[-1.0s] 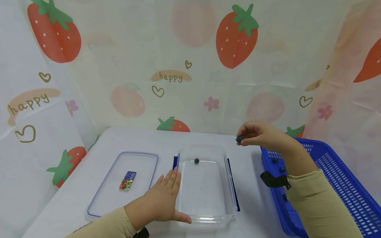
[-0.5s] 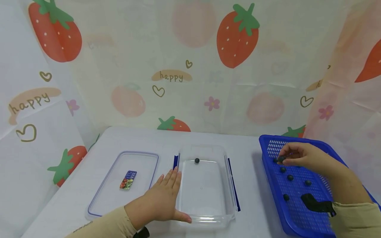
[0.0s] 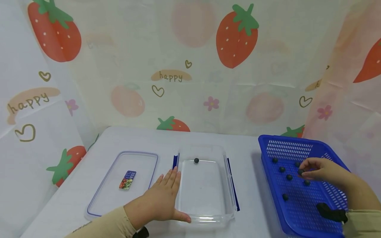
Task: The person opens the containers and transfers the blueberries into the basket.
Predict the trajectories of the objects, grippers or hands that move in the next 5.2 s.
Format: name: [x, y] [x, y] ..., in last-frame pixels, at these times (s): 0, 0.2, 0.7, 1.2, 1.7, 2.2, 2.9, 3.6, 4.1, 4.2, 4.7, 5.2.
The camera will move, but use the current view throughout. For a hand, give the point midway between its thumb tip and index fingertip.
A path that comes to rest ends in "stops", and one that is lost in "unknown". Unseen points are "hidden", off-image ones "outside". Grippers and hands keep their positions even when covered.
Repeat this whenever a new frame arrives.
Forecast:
dark blueberry: [301, 173] [302, 180] [290, 192] stops
dark blueberry: [196, 161] [196, 161] [196, 161] [196, 161] [196, 161] [196, 161] [196, 161] [189, 162] [183, 162] [184, 163] [183, 174] hidden
right hand: [290, 169] [292, 176] [294, 180] [294, 172] [267, 148] [221, 144] [194, 156] [188, 159] [184, 161] [184, 161] [182, 163] [184, 168]

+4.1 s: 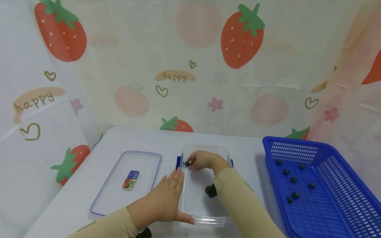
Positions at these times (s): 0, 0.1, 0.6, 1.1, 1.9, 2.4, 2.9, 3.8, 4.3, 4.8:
dark blueberry: [187, 163] [187, 164] [186, 175] hidden hidden hidden [201, 205] [249, 158] [305, 175] [333, 191]
right hand: [187, 162] [187, 162] [185, 164] [187, 169] [209, 200] [206, 213] [198, 200] [242, 158] [293, 172] [317, 188]

